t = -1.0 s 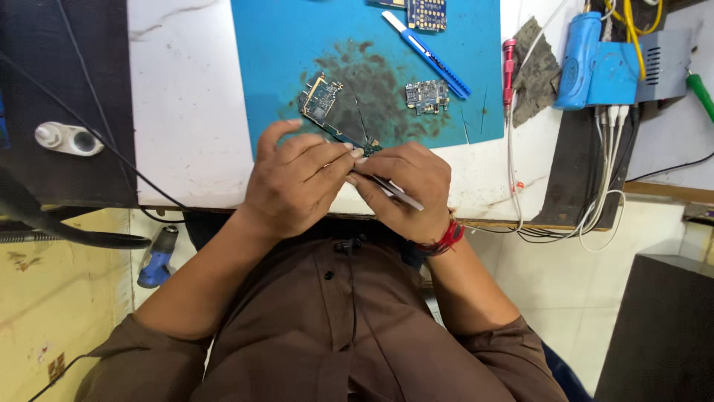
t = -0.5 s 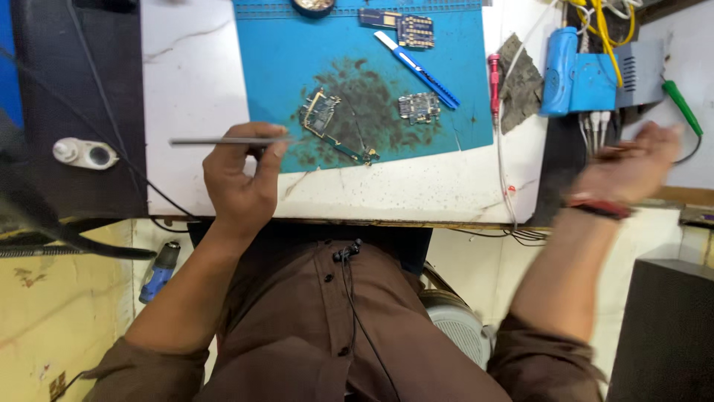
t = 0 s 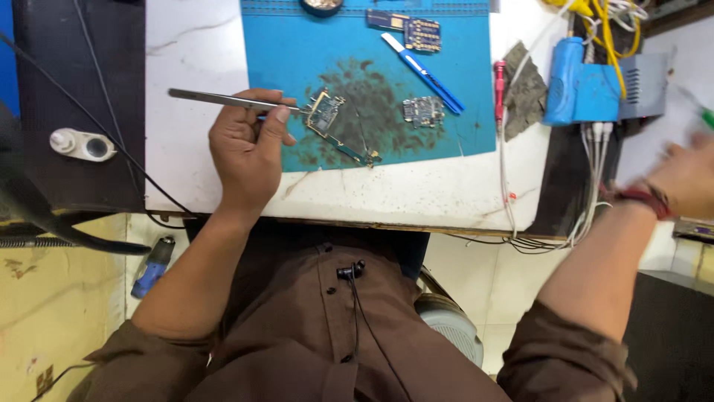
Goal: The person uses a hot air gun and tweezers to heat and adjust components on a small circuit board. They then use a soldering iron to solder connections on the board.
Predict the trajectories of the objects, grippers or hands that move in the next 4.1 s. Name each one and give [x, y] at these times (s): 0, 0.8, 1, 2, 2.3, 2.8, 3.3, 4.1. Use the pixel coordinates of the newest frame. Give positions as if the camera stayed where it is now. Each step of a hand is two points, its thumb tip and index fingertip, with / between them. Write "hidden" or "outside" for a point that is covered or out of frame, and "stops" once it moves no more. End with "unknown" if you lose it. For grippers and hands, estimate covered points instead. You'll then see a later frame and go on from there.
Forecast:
metal tweezers: [238, 102] [238, 83] [246, 87] [252, 95] stops
green-handled soldering iron: [707, 116] [366, 128] [362, 130] [361, 129] [359, 131] [361, 131] [362, 133] [365, 136]
left hand: [281, 106]/[277, 93] [279, 87]/[271, 77] [284, 90]/[275, 81] [289, 96]/[280, 89] stops
right hand: outside/[703, 133] [359, 133]/[367, 128] [357, 138]/[368, 135] [358, 143]/[368, 138] stops

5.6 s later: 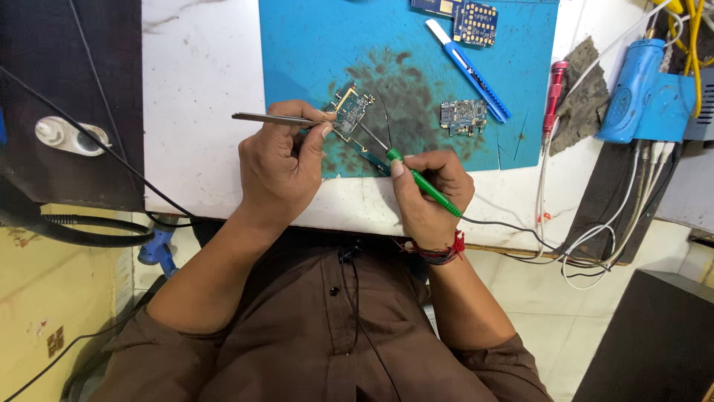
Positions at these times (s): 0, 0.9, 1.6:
green-handled soldering iron: [414, 174] [413, 172] [455, 191]
left hand: [326, 123]/[316, 115] [326, 124]/[317, 117] [319, 116]/[306, 101]
right hand: [399, 162]/[411, 162] [397, 160]/[408, 159] [436, 174]/[444, 171]

